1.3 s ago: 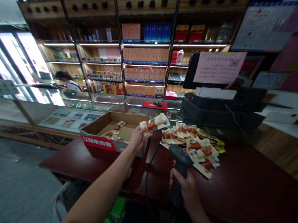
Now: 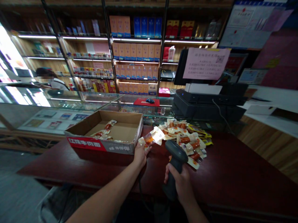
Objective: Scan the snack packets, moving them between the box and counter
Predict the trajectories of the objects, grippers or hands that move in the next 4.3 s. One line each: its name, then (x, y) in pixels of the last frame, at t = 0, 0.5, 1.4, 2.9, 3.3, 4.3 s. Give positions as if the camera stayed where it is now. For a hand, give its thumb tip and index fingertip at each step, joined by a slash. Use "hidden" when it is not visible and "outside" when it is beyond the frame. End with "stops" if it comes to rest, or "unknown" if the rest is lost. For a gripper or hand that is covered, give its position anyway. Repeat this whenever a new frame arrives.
black handheld barcode scanner: (175, 164) (196, 166) (214, 172) (164, 156) (164, 158) (164, 159)
cream and orange snack packet: (151, 138) (166, 135) (187, 142) (191, 146) stops
cream and orange snack packet: (109, 126) (109, 126) (109, 126) (115, 125) (121, 129) (129, 111)
left hand: (146, 141)/(145, 139) (161, 140)/(160, 136) (180, 140)/(177, 139) (117, 132)/(116, 128) (119, 135)/(118, 133) (133, 119)/(132, 113)
right hand: (168, 162)/(169, 160) (188, 164)/(189, 167) (205, 169)/(205, 172) (157, 154)/(160, 153) (158, 156)/(160, 154) (159, 157)/(161, 156)

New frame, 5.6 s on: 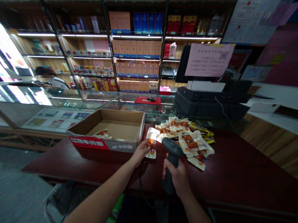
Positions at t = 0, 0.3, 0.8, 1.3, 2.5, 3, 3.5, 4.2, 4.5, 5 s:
black handheld barcode scanner: (172, 160) (175, 160) (204, 162) (223, 168) (169, 156) (171, 156) (175, 158) (173, 159) (174, 159) (176, 159)
cream and orange snack packet: (151, 143) (151, 143) (181, 134) (189, 137) stops
cream and orange snack packet: (102, 133) (102, 133) (102, 133) (102, 133) (105, 132) (111, 131) (140, 118) (150, 132) (151, 133) (152, 132)
left hand: (153, 147)/(152, 143) (153, 147)/(151, 144) (180, 138)/(179, 134) (185, 134)/(186, 132) (116, 129)/(110, 128) (118, 131)/(117, 126) (145, 119)/(143, 117) (154, 132)/(152, 130) (155, 133)/(155, 131) (157, 134)/(155, 132)
right hand: (164, 158)/(167, 156) (168, 158)/(170, 155) (197, 159)/(197, 162) (213, 163)/(212, 164) (163, 154)/(165, 152) (164, 154)/(166, 153) (169, 157)/(170, 155) (168, 157)/(169, 156) (168, 157)/(169, 157) (172, 157)/(171, 155)

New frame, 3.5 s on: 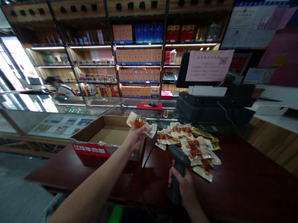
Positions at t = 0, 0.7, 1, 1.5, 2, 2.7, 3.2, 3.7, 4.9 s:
black handheld barcode scanner: (178, 168) (176, 169) (177, 169) (179, 169) (219, 170) (221, 172) (175, 166) (167, 163) (175, 168)
cream and orange snack packet: (141, 125) (152, 139) (153, 140) (154, 139) (190, 128) (190, 130) hidden hidden hidden
cream and orange snack packet: hidden hidden hidden hidden hidden hidden hidden (114, 143) (164, 138)
left hand: (147, 126)/(145, 123) (156, 139)/(154, 137) (157, 140)/(157, 138) (159, 141)/(157, 139) (189, 134)/(188, 127) (189, 135)/(187, 129) (133, 127)/(130, 127) (111, 144)/(110, 141) (158, 141)/(154, 141)
right hand: (171, 166)/(173, 164) (171, 166)/(172, 165) (171, 166)/(172, 166) (175, 166)/(175, 164) (211, 166)/(210, 170) (212, 168)/(211, 171) (168, 164)/(169, 162) (161, 161)/(162, 160) (167, 168)/(169, 164)

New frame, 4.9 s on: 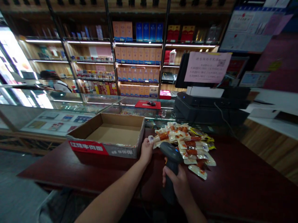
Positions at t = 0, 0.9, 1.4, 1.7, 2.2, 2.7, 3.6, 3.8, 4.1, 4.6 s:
black handheld barcode scanner: (171, 165) (166, 164) (193, 165) (211, 167) (215, 168) (178, 163) (172, 158) (173, 160) (172, 162) (173, 167)
cream and orange snack packet: (162, 137) (159, 138) (167, 132) (189, 125) (187, 128) hidden hidden hidden hidden hidden
cream and orange snack packet: hidden hidden hidden hidden hidden hidden (128, 140) (128, 141) (128, 123) (146, 135)
left hand: (155, 139)/(152, 140) (151, 143)/(151, 143) (160, 136)/(156, 136) (182, 127)/(179, 128) (181, 132)/(180, 127) (135, 134)/(132, 138) (120, 148)/(121, 143) (121, 147)/(122, 143) (128, 129)/(126, 128) (152, 137)/(152, 136)
right hand: (164, 165)/(165, 162) (159, 163)/(160, 162) (186, 162)/(186, 166) (203, 163)/(202, 164) (206, 164)/(205, 167) (173, 160)/(172, 160) (166, 156)/(168, 154) (167, 158)/(168, 156) (166, 160)/(167, 158) (165, 167)/(167, 164)

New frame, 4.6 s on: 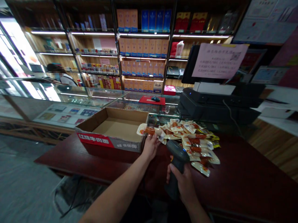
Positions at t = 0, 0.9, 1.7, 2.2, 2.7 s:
black handheld barcode scanner: (177, 164) (179, 166) (219, 161) (194, 157) (177, 153)
cream and orange snack packet: (150, 131) (152, 136) (196, 133) (200, 136) (200, 136)
left hand: (157, 134)/(157, 132) (161, 137)/(160, 137) (196, 128)/(195, 130) (152, 121)/(151, 121) (109, 142)/(110, 139)
right hand: (169, 163)/(171, 160) (172, 164)/(172, 163) (210, 157)/(209, 163) (187, 154)/(187, 160) (171, 151)/(172, 150)

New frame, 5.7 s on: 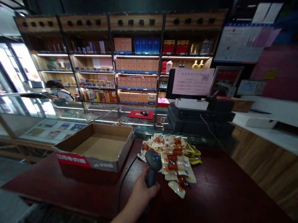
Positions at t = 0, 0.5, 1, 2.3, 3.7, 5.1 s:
black handheld barcode scanner: (152, 170) (149, 172) (157, 182) (167, 183) (140, 163) (151, 167)
cream and orange snack packet: (146, 149) (146, 149) (146, 149) (140, 155) (122, 142) (102, 142)
left hand: (158, 186)/(154, 171) (154, 189)/(151, 173) (157, 203)/(152, 171) (138, 159)/(138, 154) (119, 148)/(118, 143) (139, 149)/(136, 150)

